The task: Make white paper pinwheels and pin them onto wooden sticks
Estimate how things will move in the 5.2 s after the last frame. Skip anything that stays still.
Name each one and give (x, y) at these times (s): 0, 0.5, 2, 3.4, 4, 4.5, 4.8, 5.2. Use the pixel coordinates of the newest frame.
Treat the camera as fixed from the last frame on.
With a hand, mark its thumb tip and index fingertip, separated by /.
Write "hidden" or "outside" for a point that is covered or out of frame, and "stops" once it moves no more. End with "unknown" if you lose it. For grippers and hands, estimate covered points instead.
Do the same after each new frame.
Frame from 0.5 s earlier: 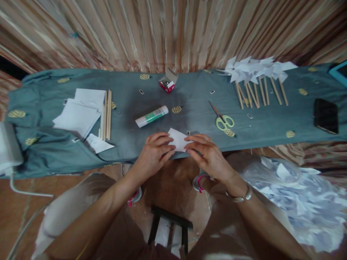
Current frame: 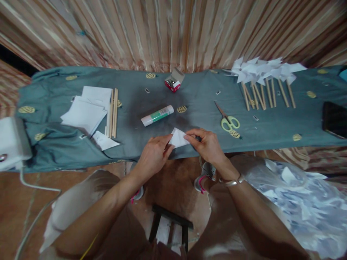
creased white paper square: (178, 139) (178, 137) (181, 137) (178, 139) (178, 139) (184, 132) (184, 135) (180, 122)
green-handled scissors: (227, 119) (227, 119) (227, 119) (227, 119) (227, 119) (227, 119) (225, 119) (219, 120)
left hand: (172, 146)/(173, 139) (175, 157)/(182, 143) (175, 160)/(181, 144) (163, 161)/(165, 147) (165, 160)/(165, 142) (178, 137)/(178, 146) (181, 140)/(178, 143) (172, 123)/(169, 130)
right hand: (185, 137)/(183, 137) (184, 135)/(182, 135) (187, 140)/(188, 132) (188, 139)/(186, 132) (191, 139)/(189, 139) (198, 138)/(196, 137) (222, 127)/(219, 121) (222, 127)/(224, 123)

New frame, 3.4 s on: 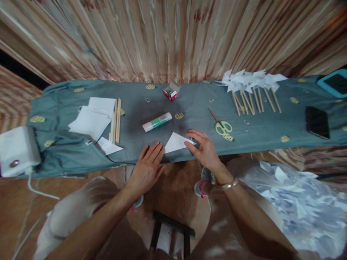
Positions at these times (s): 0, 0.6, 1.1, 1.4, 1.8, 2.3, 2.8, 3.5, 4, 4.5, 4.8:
creased white paper square: (177, 143) (177, 143) (182, 136) (182, 139) (178, 127) (171, 114) (173, 115) (183, 102) (186, 115) stops
green-handled scissors: (220, 123) (220, 123) (220, 123) (219, 124) (213, 125) (195, 144) (192, 149) (202, 141) (200, 144) stops
left hand: (163, 164)/(165, 151) (165, 162)/(164, 145) (177, 141)/(177, 149) (179, 142)/(176, 146) (170, 128)/(168, 134) (166, 118)/(165, 119) (168, 120)/(166, 121) (182, 106)/(176, 108) (182, 118)/(179, 119) stops
right hand: (185, 143)/(184, 137) (189, 142)/(187, 142) (194, 141)/(193, 140) (215, 131)/(213, 125) (216, 131)/(218, 127) (202, 149)/(192, 145) (196, 160)/(184, 153) (211, 155)/(192, 143) (207, 154)/(190, 147) (201, 155)/(189, 149) (199, 156)/(189, 150)

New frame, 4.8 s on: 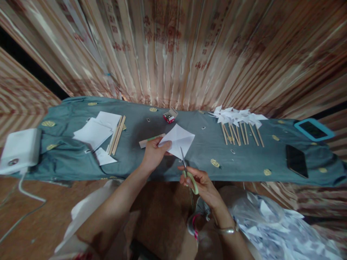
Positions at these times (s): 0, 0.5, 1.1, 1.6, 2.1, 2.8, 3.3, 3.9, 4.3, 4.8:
creased white paper square: (178, 141) (178, 141) (180, 143) (180, 143) (180, 144) (180, 143) (175, 140) (189, 169) (194, 166) (185, 146)
green-handled scissors: (185, 168) (185, 168) (186, 168) (186, 168) (186, 169) (186, 168) (199, 170) (210, 161) (217, 162) (205, 155)
left hand: (173, 142)/(172, 141) (172, 142)/(172, 142) (175, 145)/(174, 145) (176, 146)/(175, 145) (176, 146)/(175, 145) (175, 146)/(174, 144) (171, 143)/(170, 142) (183, 167)/(179, 170) (178, 157)/(176, 159) (193, 160)/(189, 158)
right hand: (184, 179)/(178, 171) (181, 182)/(178, 172) (180, 181)/(179, 172) (180, 181)/(180, 172) (180, 180)/(180, 173) (180, 180)/(180, 173) (195, 180)/(191, 175) (198, 174)/(201, 164) (206, 169)/(209, 163) (191, 157)/(197, 154)

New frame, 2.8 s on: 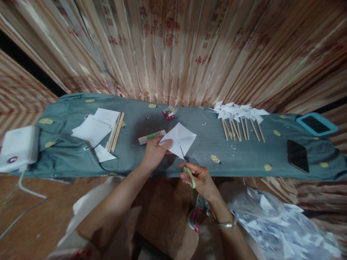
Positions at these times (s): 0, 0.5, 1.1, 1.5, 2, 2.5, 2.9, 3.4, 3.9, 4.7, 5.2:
creased white paper square: (179, 139) (174, 136) (189, 165) (194, 162) (185, 142) (173, 136) (176, 136) (177, 138) stops
green-handled scissors: (185, 164) (198, 166) (209, 156) (217, 157) (204, 150) (191, 161) (182, 169) stops
left hand: (174, 141)/(173, 140) (170, 139)/(169, 138) (183, 163)/(179, 166) (178, 152)/(175, 155) (193, 156)/(188, 154) (177, 146)/(174, 144) (179, 149)/(175, 146) (180, 149)/(176, 148) (180, 150)/(176, 148) (179, 150)/(176, 150) (181, 152)/(177, 152)
right hand: (179, 176)/(179, 169) (194, 176)/(191, 171) (198, 170)/(201, 160) (205, 165)/(209, 159) (191, 152)/(197, 149) (183, 169)/(181, 164) (177, 179)/(176, 175) (177, 177)/(177, 177) (175, 178)/(177, 176) stops

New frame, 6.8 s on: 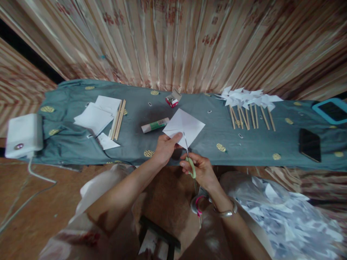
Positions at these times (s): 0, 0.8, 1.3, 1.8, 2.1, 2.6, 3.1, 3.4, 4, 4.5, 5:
creased white paper square: (184, 127) (181, 127) (169, 119) (187, 143) (190, 145) (201, 140) (194, 135) (185, 132) (174, 125) (164, 117) (167, 120)
green-handled scissors: (188, 153) (184, 154) (195, 149) (207, 139) (214, 140) (214, 140) (214, 140) (214, 140) (205, 140) (189, 143) (178, 150)
left hand: (186, 133)/(183, 136) (183, 131)/(180, 130) (172, 124)/(169, 122) (186, 146)/(184, 146) (189, 149)/(186, 150) (185, 147)/(183, 151) (196, 144)/(194, 142) (179, 131)/(181, 129) (169, 124)/(172, 123) (160, 117)/(164, 116) (161, 120)/(166, 118)
right hand: (178, 165)/(182, 161) (174, 166)/(177, 160) (192, 155)/(198, 146) (203, 134)/(195, 138) (190, 140)/(190, 139) (203, 135)/(203, 134) (198, 130)/(197, 131) (208, 130)/(201, 134) (206, 145)/(208, 142) (195, 150)/(187, 147) (182, 160)/(174, 154)

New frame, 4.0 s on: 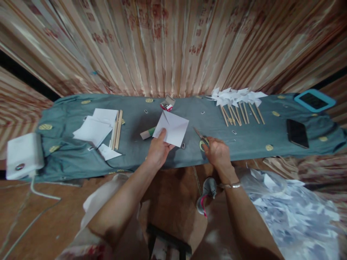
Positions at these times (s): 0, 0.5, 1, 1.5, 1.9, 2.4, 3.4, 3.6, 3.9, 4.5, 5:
creased white paper square: (171, 129) (162, 123) (164, 125) (166, 126) (166, 126) (168, 128) (170, 129) (170, 129) (170, 129) (169, 130) (161, 126)
green-handled scissors: (202, 139) (187, 145) (178, 152) (178, 152) (178, 152) (179, 152) (180, 151) (180, 152) (180, 151) (179, 152) (186, 156)
left hand: (167, 129)/(170, 127) (158, 123)/(161, 121) (159, 125)/(164, 123) (161, 126)/(164, 123) (160, 127)/(165, 123) (162, 128)/(166, 126) (164, 130)/(170, 127) (164, 130)/(170, 128) (165, 130)/(170, 128) (164, 131)/(169, 128) (156, 127)/(159, 124)
right hand: (204, 144)/(205, 142) (194, 150)/(186, 148) (183, 161)/(175, 157) (182, 161)/(176, 155) (180, 161)/(176, 155) (179, 161)/(175, 156) (179, 160)/(176, 156) (179, 160)/(176, 157) (179, 160)/(176, 157) (178, 161)/(176, 158) (188, 167)/(184, 160)

